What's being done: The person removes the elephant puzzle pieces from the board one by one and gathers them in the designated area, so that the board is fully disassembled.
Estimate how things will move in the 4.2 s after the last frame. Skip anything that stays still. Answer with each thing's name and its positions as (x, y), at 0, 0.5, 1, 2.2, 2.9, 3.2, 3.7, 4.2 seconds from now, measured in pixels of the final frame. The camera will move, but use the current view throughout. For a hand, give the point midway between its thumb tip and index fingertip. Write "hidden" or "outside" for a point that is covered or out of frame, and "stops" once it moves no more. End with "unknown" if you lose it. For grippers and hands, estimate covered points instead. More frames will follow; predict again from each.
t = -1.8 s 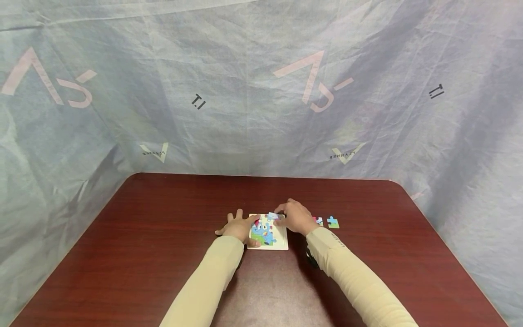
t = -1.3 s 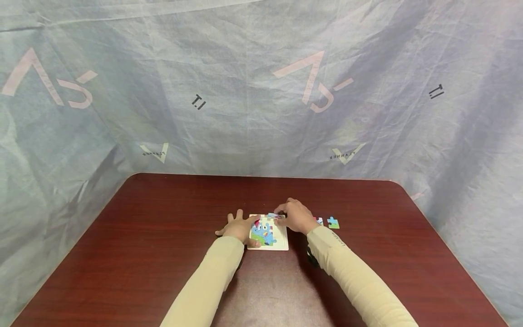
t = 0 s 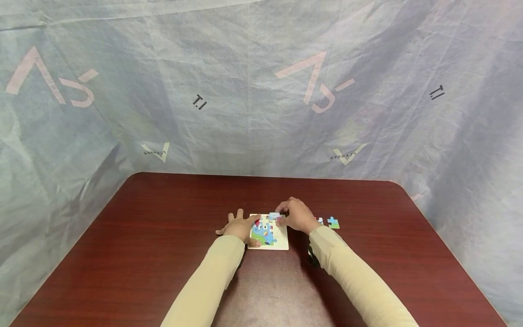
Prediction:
pale blue puzzle piece with pink tabs: (275, 216) (281, 216) (289, 217) (300, 233) stops
right hand: (280, 219) (287, 219) (293, 221) (306, 236) (306, 238) (306, 237) (306, 238) (305, 233)

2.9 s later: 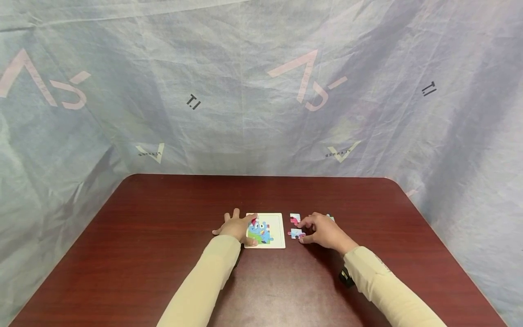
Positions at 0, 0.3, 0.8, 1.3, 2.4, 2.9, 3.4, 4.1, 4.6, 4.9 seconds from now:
right hand: (302, 235) (302, 235) (302, 235) (301, 230) (279, 224) (272, 228) (267, 228) (266, 229) (271, 228) (272, 226)

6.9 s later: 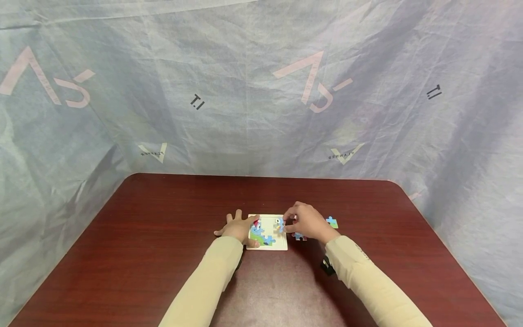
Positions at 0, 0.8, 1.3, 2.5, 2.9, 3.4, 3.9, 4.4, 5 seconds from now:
blue puzzle piece with elephant eye: (279, 223) (295, 224) (302, 227) (320, 236) stops
right hand: (287, 226) (300, 228) (309, 230) (325, 238) (325, 237) (314, 235) (301, 237) (291, 236) (279, 237)

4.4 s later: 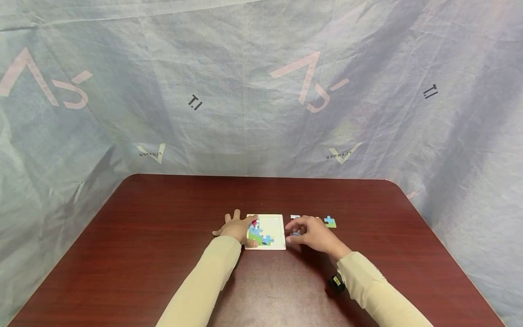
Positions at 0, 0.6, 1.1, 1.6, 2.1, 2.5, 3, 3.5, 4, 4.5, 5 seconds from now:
blue and green puzzle piece: (266, 241) (266, 241) (266, 241) (266, 239) (268, 237) (269, 234) (269, 234) (269, 235) (272, 232) (278, 231) (291, 230)
right hand: (289, 236) (277, 237) (272, 241) (271, 242) (273, 240) (275, 236) (275, 238) (274, 239) (279, 235) (285, 234) (297, 233)

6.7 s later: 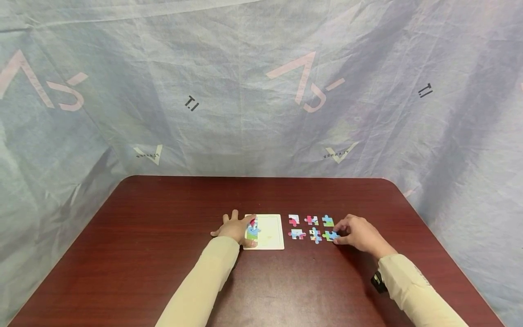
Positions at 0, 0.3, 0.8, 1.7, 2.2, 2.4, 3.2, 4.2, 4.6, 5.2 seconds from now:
right hand: (337, 238) (337, 238) (332, 232) (299, 223) (285, 223) (280, 222) (262, 227) stops

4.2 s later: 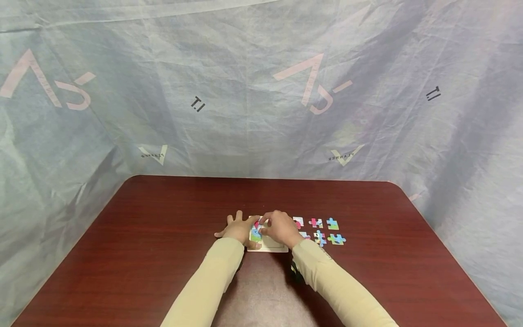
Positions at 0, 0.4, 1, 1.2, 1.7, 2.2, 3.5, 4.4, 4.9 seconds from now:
yellow and red puzzle piece: (257, 223) (256, 223) (257, 223) (258, 223) (257, 224) (260, 224) (289, 232) (304, 252) (303, 254)
right hand: (263, 229) (263, 229) (265, 226) (264, 226) (263, 227) (266, 225) (294, 234) (310, 254) (310, 255)

